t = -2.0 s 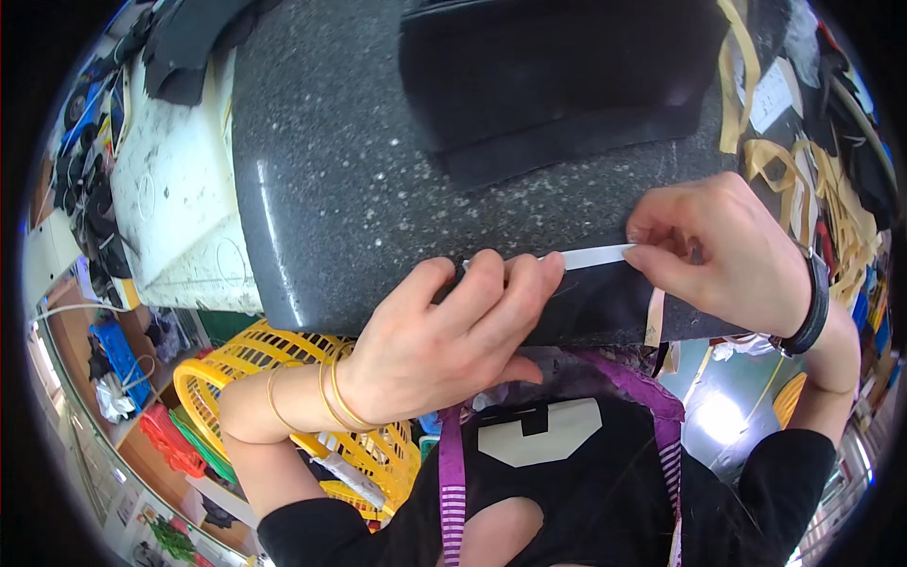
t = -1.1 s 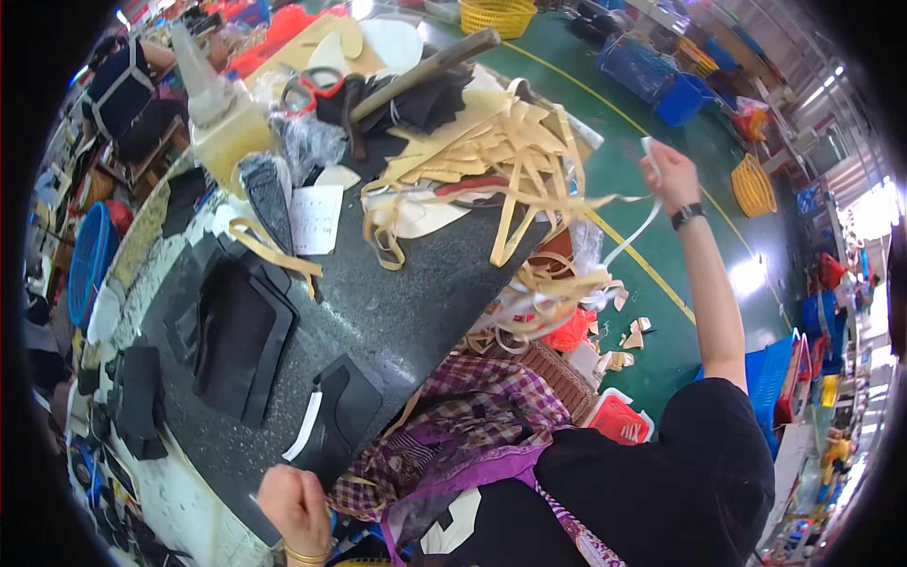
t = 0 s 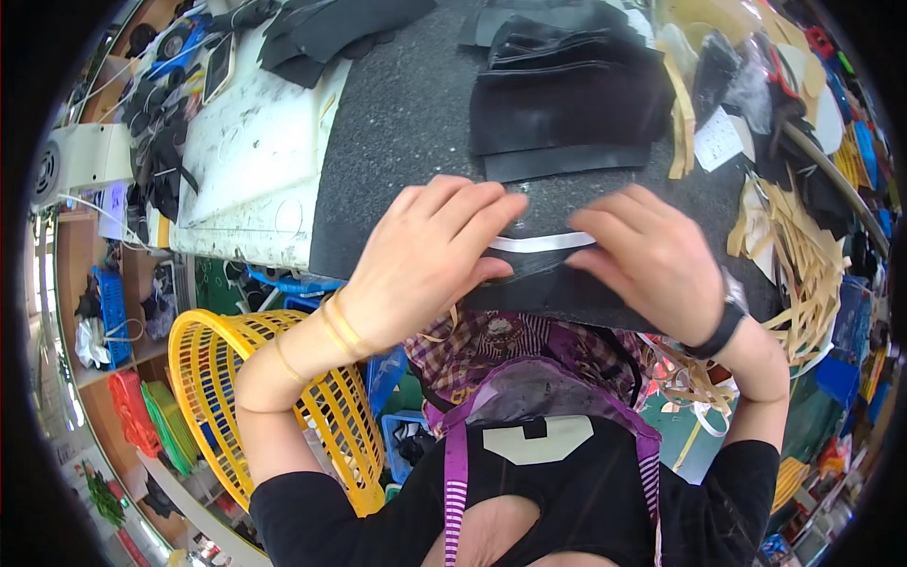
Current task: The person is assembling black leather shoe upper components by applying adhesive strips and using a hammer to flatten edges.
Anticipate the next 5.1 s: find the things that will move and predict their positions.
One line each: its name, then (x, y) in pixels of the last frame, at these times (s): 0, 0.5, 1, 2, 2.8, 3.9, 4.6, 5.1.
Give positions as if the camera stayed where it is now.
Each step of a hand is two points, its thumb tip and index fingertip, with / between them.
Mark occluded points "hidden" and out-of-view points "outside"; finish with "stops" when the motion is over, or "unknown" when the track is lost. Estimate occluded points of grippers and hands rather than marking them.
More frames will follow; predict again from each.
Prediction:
black leather shoe piece: (546, 266) (548, 339) (545, 373) (544, 260) (582, 277) (582, 304) (543, 31) (574, 18)
thick stack of black leather pieces: (567, 96) (567, 96) (567, 96) (567, 96) (567, 96) (567, 96) (567, 96) (600, 91)
left hand: (489, 256)/(514, 207) (523, 332)/(534, 328) (543, 343)/(528, 351) (507, 295)/(513, 259) (552, 355)/(574, 289) (556, 362)/(572, 302) (559, 144)/(558, 105) (559, 140)/(539, 6)
right hand: (584, 260)/(591, 232) (587, 331)/(596, 304) (585, 357)/(590, 330) (581, 269)/(559, 228) (597, 316)/(585, 288) (638, 297)/(616, 283) (548, 1)/outside (497, 8)/outside

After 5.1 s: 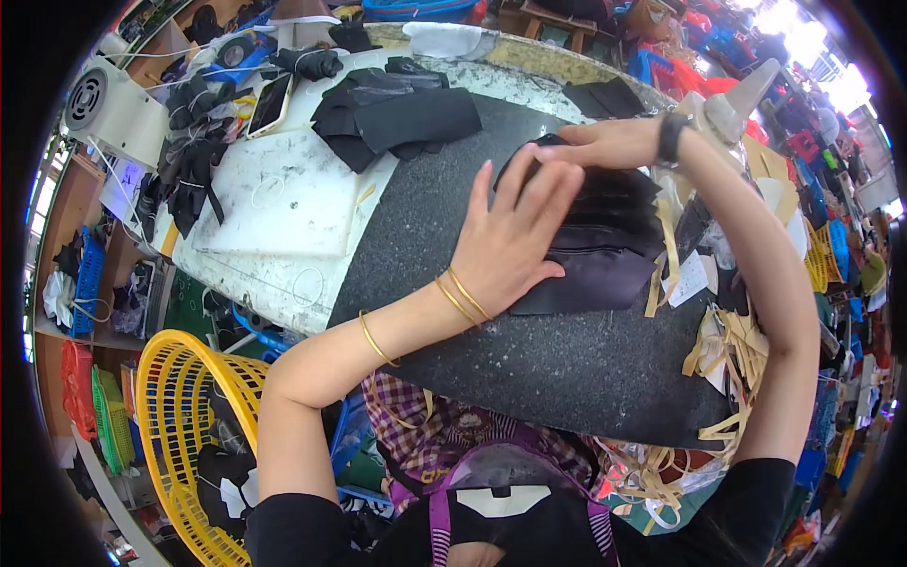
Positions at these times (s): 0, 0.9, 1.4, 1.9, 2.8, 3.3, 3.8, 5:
thick stack of black leather pieces: (595, 241) (534, 239) (533, 266) (600, 202) (589, 335) (570, 286) (577, 219) (233, 160)
white string: hidden (307, 290) (481, 214) (444, 197) (516, 266) (441, 317) (517, 275) (225, 152)
left hand: (554, 276)/(567, 167) (321, 299)/(312, 297) (481, 211)/(496, 217) (494, 232)/(475, 233) (524, 241)/(531, 237) (420, 217)/(455, 220) (452, 295)/(461, 275) (407, 126)/(400, 91)
right hand: (534, 159)/(558, 132) (587, 257)/(561, 160) (567, 298)/(556, 190) (643, 208)/(642, 134) (656, 180)/(563, 215) (635, 276)/(590, 240) (647, 231)/(622, 161) (565, 205)/(580, 179)

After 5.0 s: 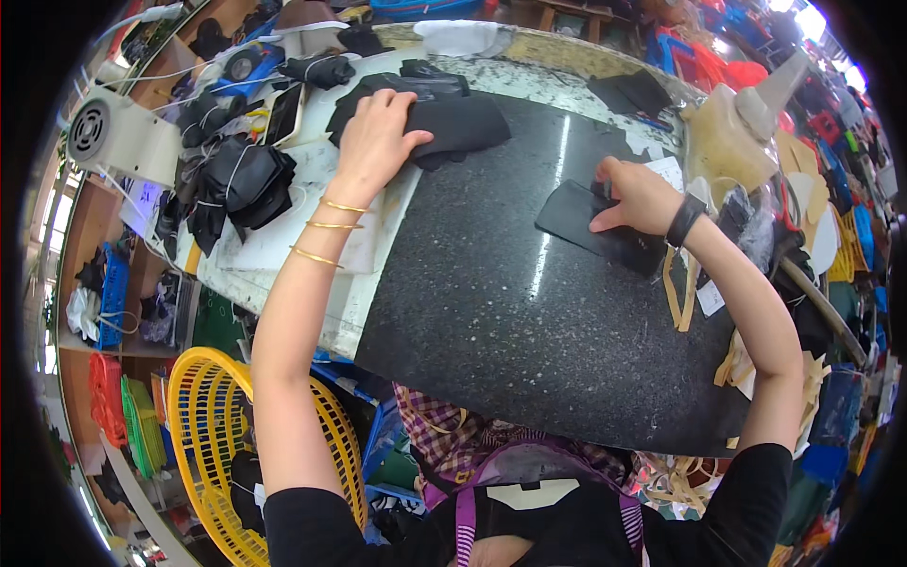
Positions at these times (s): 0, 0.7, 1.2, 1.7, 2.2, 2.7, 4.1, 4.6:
thick stack of black leather pieces: (244, 184) (252, 184) (259, 203) (244, 193) stops
white string: (234, 177) (243, 160) hidden hidden hidden (229, 189) stops
flat black leather piece: (595, 227) (284, 148) (251, 167) (244, 185) hidden hidden hidden hidden
black leather shoe piece: hidden hidden hidden hidden (455, 131) (455, 147) (532, 397) (545, 412)
left hand: (422, 133)/(411, 97) (248, 177)/(241, 176) (233, 189)/(233, 188) (199, 174)/(206, 180) (274, 170)/(276, 160) (420, 149)/(404, 138) (504, 360)/(511, 351) (518, 381)/(523, 370)
right hand: (592, 210)/(608, 181) (281, 121)/(283, 111) (243, 160)/(254, 147) (234, 170)/(242, 163) (420, 39)/(451, 52) (405, 120)/(429, 79) (666, 393)/(668, 369) (803, 431)/(804, 443)

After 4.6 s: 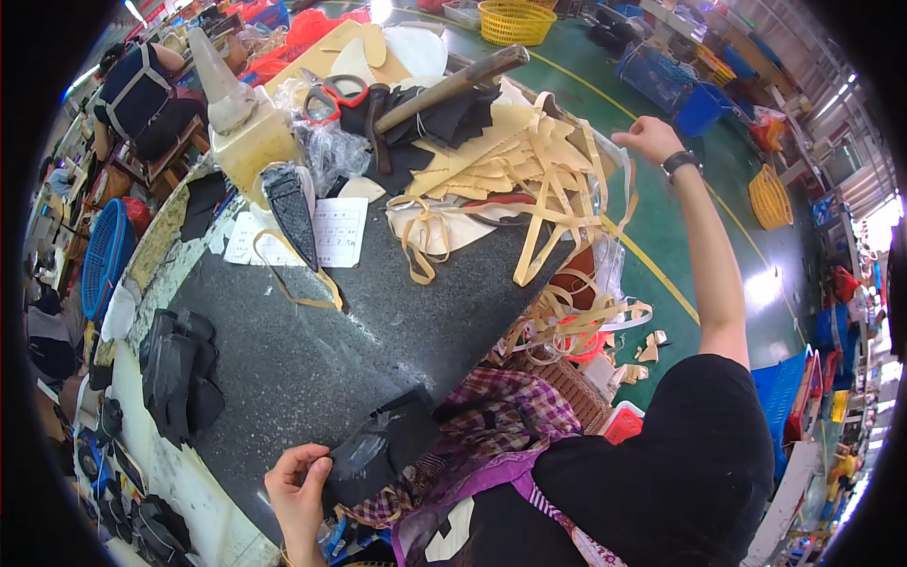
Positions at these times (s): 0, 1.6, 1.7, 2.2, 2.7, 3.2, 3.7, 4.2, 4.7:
long white adhesive tape with tan backing: (629, 181) (342, 439) (347, 437) (346, 445) (361, 413) (373, 376) (358, 390) (344, 403) (331, 416)
black leather shoe piece: (380, 447) (382, 444) (390, 443) (399, 437) (400, 432) (403, 422) (402, 477) (407, 463) (354, 432)
left hand: (327, 460)/(322, 452) (364, 491)/(354, 475) (369, 489)/(360, 470) (371, 494)/(362, 467) (382, 498)/(352, 469) (378, 467)/(339, 405) (328, 466)/(385, 495) (383, 486)/(382, 496) (327, 467)/(308, 446)
right hand: (615, 140)/(634, 141) (344, 432)/(348, 427) (343, 433)/(349, 428) (355, 475)/(354, 440) (370, 391)/(372, 380) (363, 362)/(346, 351) (389, 442)/(354, 443) (407, 465)/(365, 454) (354, 426)/(316, 420)

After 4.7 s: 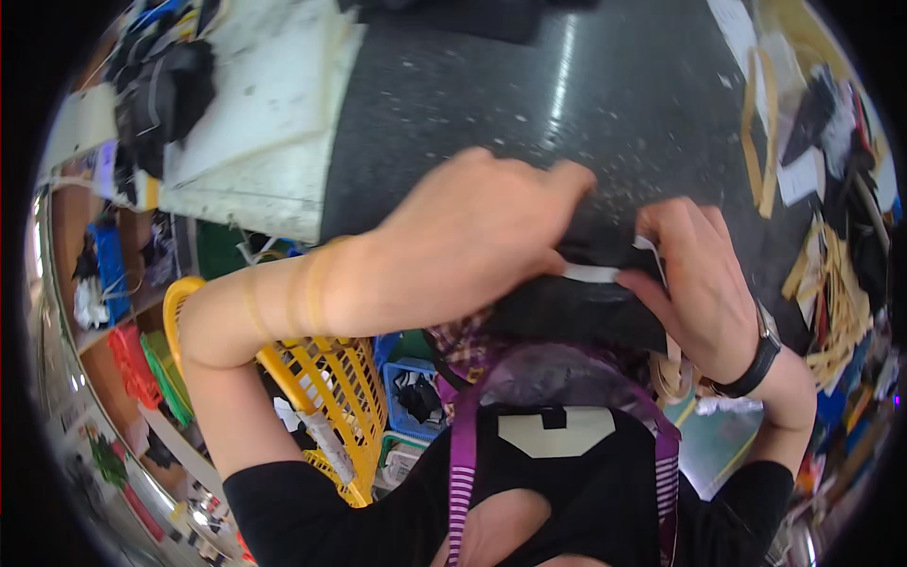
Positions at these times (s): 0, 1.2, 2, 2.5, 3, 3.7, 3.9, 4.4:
long white adhesive tape with tan backing: (652, 251) (678, 286) (699, 280) (710, 276) (782, 345) (823, 398) (795, 410) (800, 385)
black leather shoe piece: (595, 255) (600, 265) (585, 284) (638, 285) (626, 293) (605, 280) (619, 273) (600, 261)
left hand: (548, 257)/(563, 215) (526, 275)/(551, 250) (510, 267)/(545, 243) (573, 323)/(610, 277) (591, 324)/(609, 305) (551, 281)/(577, 269) (566, 279)/(591, 265) (543, 265)/(570, 254)
right hand: (639, 279)/(646, 239) (639, 298)/(664, 280) (638, 322)/(639, 321) (673, 302)/(694, 266) (680, 309)/(689, 304) (855, 408)/(857, 392) (824, 405)/(822, 397) (823, 386)/(823, 382)

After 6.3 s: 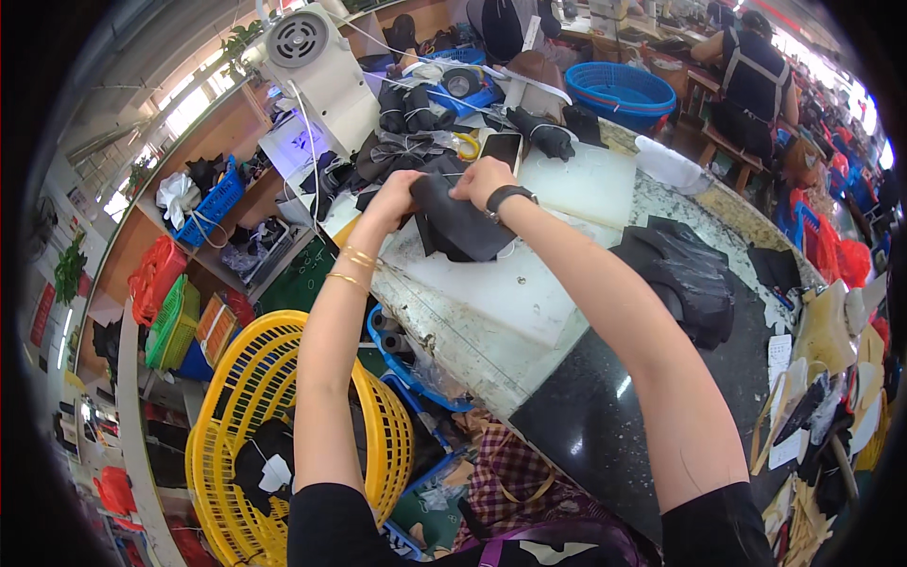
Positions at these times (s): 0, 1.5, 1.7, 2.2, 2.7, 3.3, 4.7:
black leather shoe upper piece: hidden (691, 300) (672, 449) (650, 507) (661, 514) (662, 515) (629, 499)
hammer: hidden (837, 460) (835, 468) (728, 526) (739, 516) (734, 505) (701, 506)
left hand: (430, 176)/(437, 182) (681, 293)/(676, 278) (681, 423)/(694, 404) (650, 491)/(673, 480) (633, 507)/(667, 489) (628, 502)/(651, 494) (604, 486)/(631, 474)
right hand: (449, 200)/(461, 186) (828, 446)/(830, 436) (831, 439)/(836, 430) (716, 538)/(720, 506) (719, 522)/(729, 504) (714, 510)/(726, 495) (685, 508)/(686, 495)

